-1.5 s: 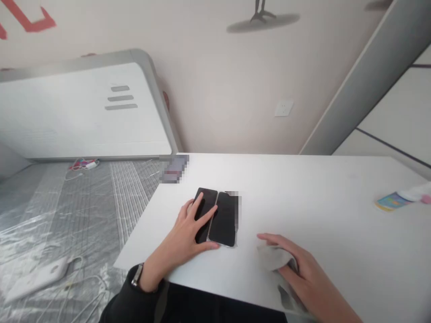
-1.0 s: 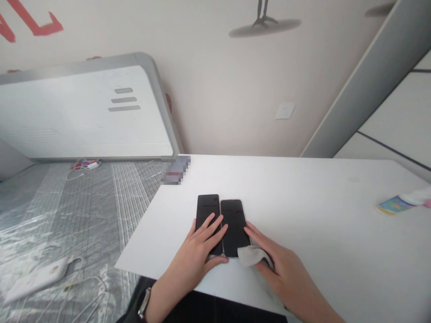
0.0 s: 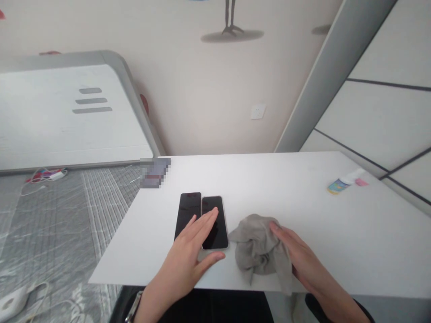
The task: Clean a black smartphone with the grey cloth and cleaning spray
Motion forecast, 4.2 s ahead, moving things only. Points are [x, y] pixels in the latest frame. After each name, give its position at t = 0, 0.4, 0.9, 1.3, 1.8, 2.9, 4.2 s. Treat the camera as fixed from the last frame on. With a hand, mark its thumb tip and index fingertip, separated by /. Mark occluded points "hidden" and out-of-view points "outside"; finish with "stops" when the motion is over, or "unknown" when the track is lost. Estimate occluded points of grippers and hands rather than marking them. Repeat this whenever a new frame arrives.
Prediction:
grey cleaning cloth: [261, 248] [264, 245] [265, 224] [259, 230] [256, 223] stops
left hand: [220, 252]/[219, 212] [242, 234]/[238, 238] [255, 247]/[250, 251] [248, 240]/[241, 210] [249, 245]/[239, 208] [255, 243]/[240, 206] [211, 249]/[212, 215]
right hand: [270, 222]/[260, 226] [282, 222]/[270, 224] [298, 231]/[287, 242] [263, 226]/[256, 203] [260, 229]/[262, 203] [253, 234]/[255, 202] [254, 215]/[247, 199]

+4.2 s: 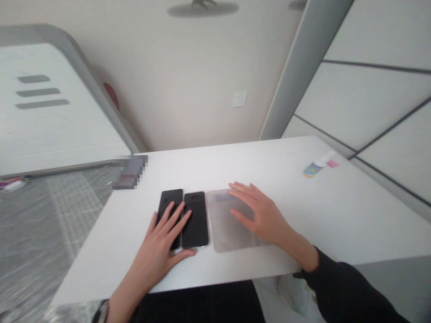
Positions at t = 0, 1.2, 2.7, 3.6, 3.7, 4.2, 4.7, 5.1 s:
black smartphone with squared corners: [169, 217] [169, 217] [169, 217] [153, 217] [153, 220] [167, 239] [246, 244] [247, 243]
grey cleaning cloth: [234, 222] [234, 222] [234, 222] [234, 222] [234, 222] [237, 221] [296, 200] [262, 221]
small white spray bottle with colourful label: [317, 166] [271, 210] [282, 191] [328, 170] stops
left hand: [192, 247]/[191, 212] [174, 231]/[175, 207] [173, 229]/[173, 208] [165, 236]/[137, 212] [159, 236]/[139, 212] [162, 261]/[157, 227] [232, 276]/[232, 233] [244, 271]/[230, 227]
right hand: [231, 208]/[225, 193] [261, 206]/[252, 187] [271, 193]/[272, 174] [299, 195]/[306, 190] [276, 199]/[278, 195] [241, 197]/[249, 202] [323, 210]/[323, 224] [252, 249]/[243, 221]

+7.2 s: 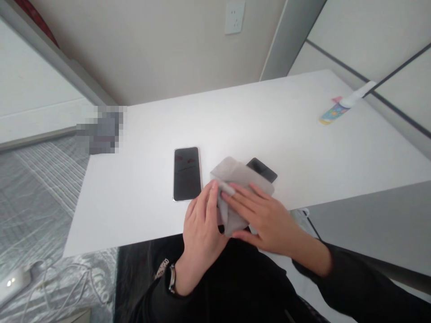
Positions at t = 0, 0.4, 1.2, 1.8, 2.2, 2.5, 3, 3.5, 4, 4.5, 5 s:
grey cleaning cloth: [240, 190] [249, 182] [239, 185] [259, 176] [236, 205] [242, 198] [254, 180] [233, 200] [257, 175] [236, 197] [252, 184]
left hand: [232, 212]/[217, 182] [239, 214]/[214, 180] [239, 214]/[213, 181] [238, 214]/[217, 183] [221, 209]/[216, 182] [223, 208]/[215, 183] [232, 211]/[214, 183] [237, 215]/[215, 182] [238, 214]/[217, 183] [229, 210]/[212, 180] [233, 211]/[213, 180]
right hand: [229, 232]/[223, 190] [231, 219]/[225, 186] [223, 243]/[221, 189] [240, 223]/[238, 182] [241, 251]/[233, 199] [241, 256]/[237, 196] [236, 229]/[233, 186] [238, 260]/[222, 205] [243, 232]/[240, 184] [237, 249]/[224, 198] [236, 238]/[236, 181]

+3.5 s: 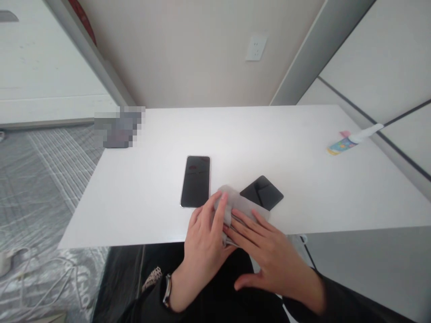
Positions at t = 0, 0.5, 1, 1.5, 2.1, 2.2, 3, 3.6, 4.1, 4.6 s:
grey cleaning cloth: [237, 214] [265, 193] [241, 211] [258, 200] [256, 195] [238, 207] [267, 192] [269, 207] [273, 193] [244, 213]
left hand: [241, 230]/[225, 193] [243, 229]/[227, 195] [234, 223]/[224, 191] [238, 225]/[225, 191] [247, 233]/[223, 191] [246, 231]/[223, 191] [245, 231]/[226, 193] [246, 231]/[226, 193] [247, 233]/[227, 193] [239, 227]/[227, 193]
right hand: [239, 279]/[227, 218] [246, 249]/[248, 199] [238, 266]/[230, 211] [238, 254]/[245, 196] [231, 255]/[236, 197] [231, 275]/[229, 206] [252, 238]/[254, 189] [271, 243]/[265, 203] [252, 240]/[257, 191] [235, 272]/[234, 207]

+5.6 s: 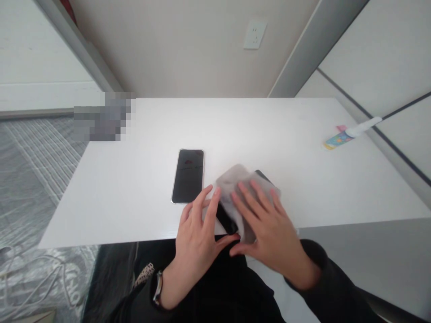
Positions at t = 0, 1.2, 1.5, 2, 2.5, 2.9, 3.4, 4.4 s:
grey cleaning cloth: [245, 197] [258, 198] [266, 194] [237, 213] [253, 188] [260, 184] [263, 183] [246, 194]
left hand: [228, 223]/[218, 190] [234, 225]/[222, 193] [238, 228]/[224, 193] [222, 219]/[222, 192] [227, 222]/[222, 193] [235, 226]/[221, 192] [230, 221]/[221, 199] [216, 218]/[227, 212]
right hand: [225, 256]/[230, 195] [239, 255]/[244, 199] [249, 247]/[251, 197] [229, 286]/[228, 212] [231, 235]/[234, 187] [246, 212]/[250, 175] [252, 206]/[257, 170] [235, 259]/[234, 190]

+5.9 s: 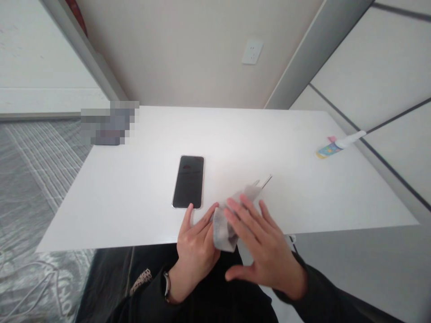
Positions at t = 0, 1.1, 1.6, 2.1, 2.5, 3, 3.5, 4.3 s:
black smartphone with squared corners: [244, 203] [245, 202] [246, 202] [246, 202] [246, 202] [246, 202] [253, 226] [248, 223]
grey cleaning cloth: [234, 218] [232, 219] [253, 194] [260, 190] [259, 190] [256, 192] [267, 220] [251, 214]
left hand: [216, 228]/[227, 223] [213, 227]/[226, 219] [215, 225]/[230, 214] [214, 224]/[231, 212] [214, 224]/[231, 212] [214, 224]/[231, 214] [244, 231]/[251, 223] [238, 213]/[237, 229]
right hand: [227, 273]/[228, 205] [228, 275]/[231, 212] [240, 236]/[250, 182] [245, 227]/[258, 175] [244, 230]/[256, 176] [242, 241]/[251, 180] [259, 286]/[250, 194] [237, 225]/[243, 197]

